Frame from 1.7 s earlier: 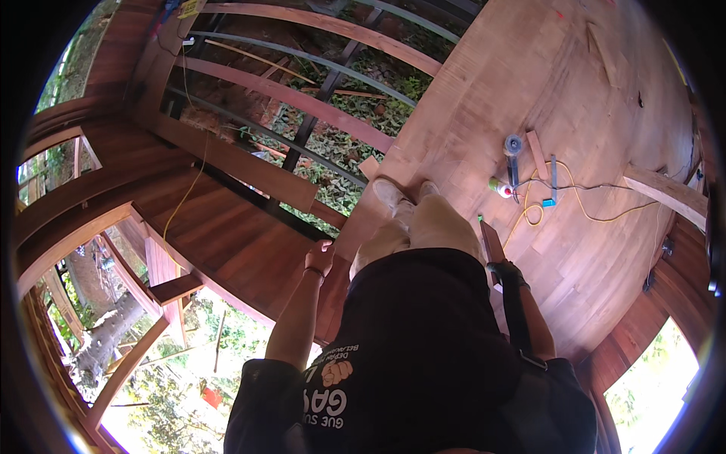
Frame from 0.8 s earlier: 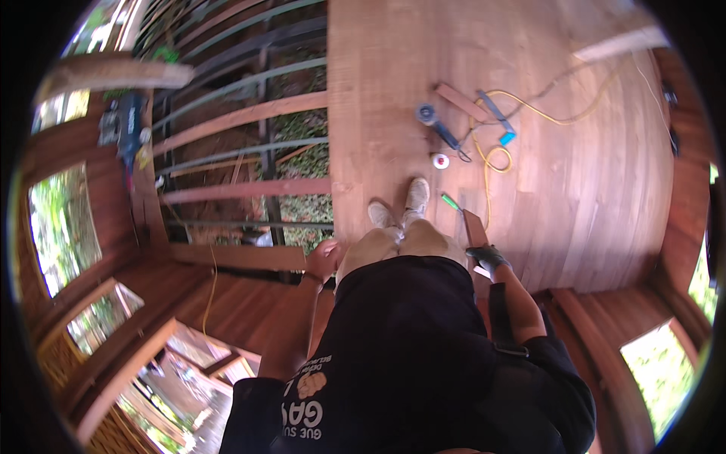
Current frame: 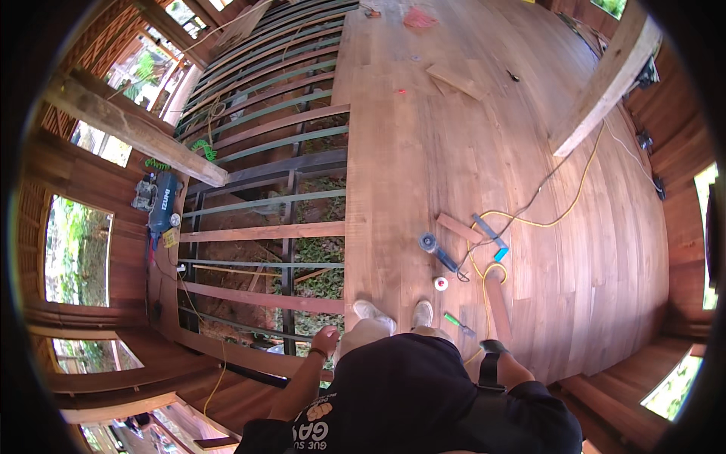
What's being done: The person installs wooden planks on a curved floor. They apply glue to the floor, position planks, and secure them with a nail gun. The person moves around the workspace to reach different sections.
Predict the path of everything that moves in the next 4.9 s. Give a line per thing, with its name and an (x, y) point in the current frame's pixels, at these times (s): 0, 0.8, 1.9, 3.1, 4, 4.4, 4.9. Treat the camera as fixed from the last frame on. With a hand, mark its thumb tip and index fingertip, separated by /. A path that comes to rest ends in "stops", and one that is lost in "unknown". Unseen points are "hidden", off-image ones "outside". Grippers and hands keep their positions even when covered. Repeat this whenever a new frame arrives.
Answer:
left hand: (338, 331)/(335, 328) (293, 244)/(295, 248) (380, 115)/(375, 122) (373, 30)/(373, 32) (342, 5)/(342, 7) outside outside
right hand: (480, 343)/(480, 346) (438, 253)/(441, 260) (474, 190)/(472, 199) (447, 21)/(449, 25) (413, 2)/(414, 5) outside outside

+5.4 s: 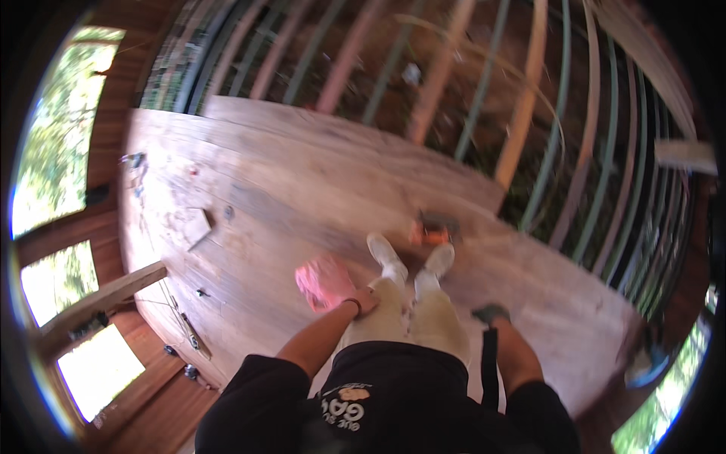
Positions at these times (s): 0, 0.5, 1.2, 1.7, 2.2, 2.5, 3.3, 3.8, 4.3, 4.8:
orange pneumatic nail gun: (432, 230) (430, 233) (465, 272) hidden hidden hidden (157, 101) (164, 84) (131, 66) (143, 115)
left hand: (381, 301)/(373, 290) (391, 315)/(388, 305) (370, 299)/(368, 296) (308, 319)/(309, 318) (223, 259)/(228, 263) (206, 246)/(211, 249) (106, 222)/(109, 223) (79, 193)/(81, 191) (143, 179)/(147, 179) (154, 168)/(158, 167)
right hand: (473, 308)/(480, 311) (438, 244)/(438, 232) (467, 289)/(474, 279) unknown

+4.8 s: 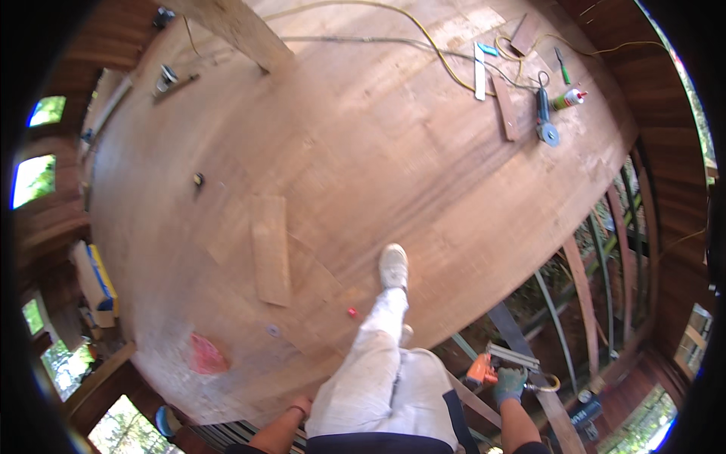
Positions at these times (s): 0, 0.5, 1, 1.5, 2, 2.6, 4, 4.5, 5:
orange pneumatic nail gun: (493, 368) (508, 376) (580, 325) (617, 290) (654, 215) (646, 218) (643, 176) (637, 171) (610, 165)
left hand: (319, 397)/(316, 398) (340, 329)/(337, 331) (444, 279)/(435, 284) (509, 210)/(502, 216) (548, 134)/(541, 142) (634, 106)/(630, 106) unknown
right hand: (499, 378)/(500, 375) (528, 359)/(530, 351) (590, 301)/(591, 293) (628, 269)/(628, 262) (655, 227)/(654, 226) (648, 227)/(647, 229) (644, 176)/(642, 182) (639, 171)/(635, 179) (610, 165)/(610, 177)

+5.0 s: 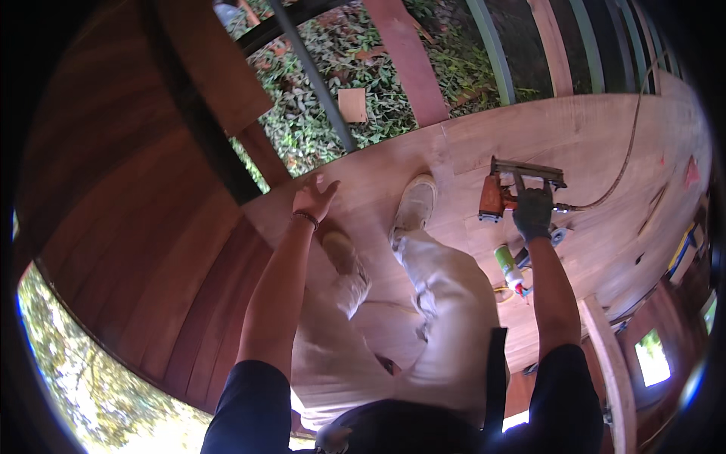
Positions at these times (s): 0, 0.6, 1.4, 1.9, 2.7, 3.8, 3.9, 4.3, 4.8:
orange pneumatic nail gun: (507, 193) (504, 173) (506, 171) (470, 177) (466, 151) (476, 195) (476, 193) (476, 190) (417, 176)
left hand: (337, 183)/(319, 175) (354, 150)/(332, 162) (358, 150)/(336, 161) (364, 151)/(346, 157) (369, 154)/(349, 162) (367, 154)/(346, 161) (367, 153)/(346, 160) (367, 148)/(349, 151) (210, 160)/(206, 155)
right hand: (521, 200)/(519, 175) (507, 177)/(524, 161) (508, 180)/(519, 159) (477, 179)/(472, 160) (470, 157)/(477, 148) (484, 202)/(478, 188) (483, 201)/(478, 187) (480, 196)/(478, 181) (432, 183)/(419, 160)

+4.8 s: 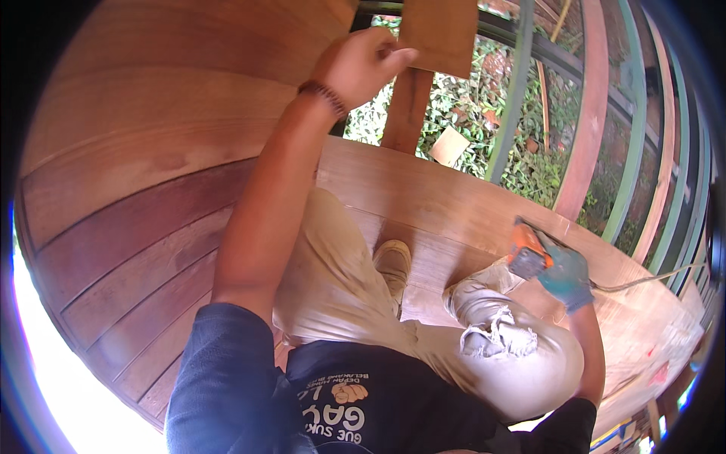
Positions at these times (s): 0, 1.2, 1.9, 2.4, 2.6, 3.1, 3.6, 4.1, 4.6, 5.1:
orange pneumatic nail gun: (530, 249) (424, 156) (430, 179) (423, 191) (416, 216) (406, 221) (424, 172) (437, 171) (558, 253) (584, 288)
left hand: (417, 62)/(401, 56) (361, 62)/(355, 65) (365, 60)/(360, 65) (369, 61)/(366, 65) (372, 60)/(368, 66) (377, 59)/(374, 65) (381, 58)/(381, 63) (375, 62)/(373, 69) (309, 117)/(307, 122) (342, 160)/(342, 163)
right hand: (540, 263)/(539, 237) (452, 172)/(454, 163) (457, 193)/(456, 184) (449, 207)/(444, 193) (446, 224)/(447, 214) (436, 228)/(422, 209) (449, 187)/(447, 177) (461, 194)/(456, 168) (554, 272)/(569, 246) (573, 293)/(589, 289)

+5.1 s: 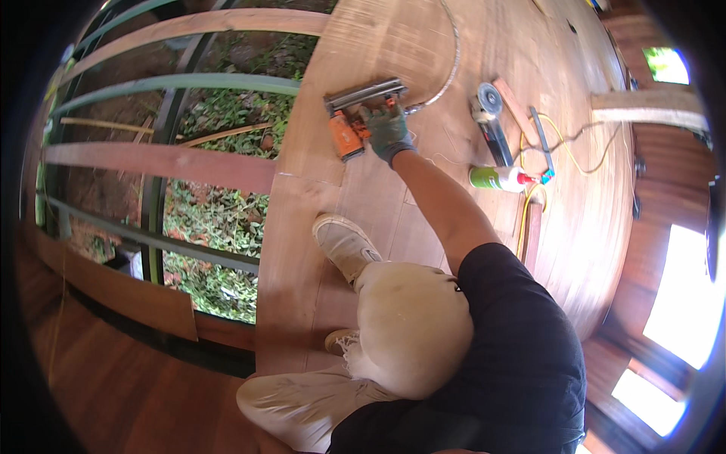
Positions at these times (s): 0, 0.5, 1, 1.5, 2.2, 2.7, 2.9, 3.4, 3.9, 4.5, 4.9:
green and white glue bottle with red nozzle: (498, 178) (498, 178) (320, 181) outside (49, 349) hidden (230, 294) (298, 379) (301, 392) stops
left hand: (269, 366)/(272, 366) (248, 346)/(251, 346) (226, 373)/(226, 369) (228, 415)/(230, 398) (222, 447)/(215, 434) (227, 451)/(221, 442) (225, 451)/(221, 442) outside outside outside outside
right hand: (369, 129)/(362, 106) (474, 166)/(473, 155) (346, 216)/(325, 168) (259, 411)/(257, 439) (120, 350)/(90, 321) (110, 316)/(84, 286) (245, 280)/(221, 257) (301, 347)/(276, 343) (309, 366)/(291, 356) (304, 368)/(295, 360) (302, 367)/(298, 363)

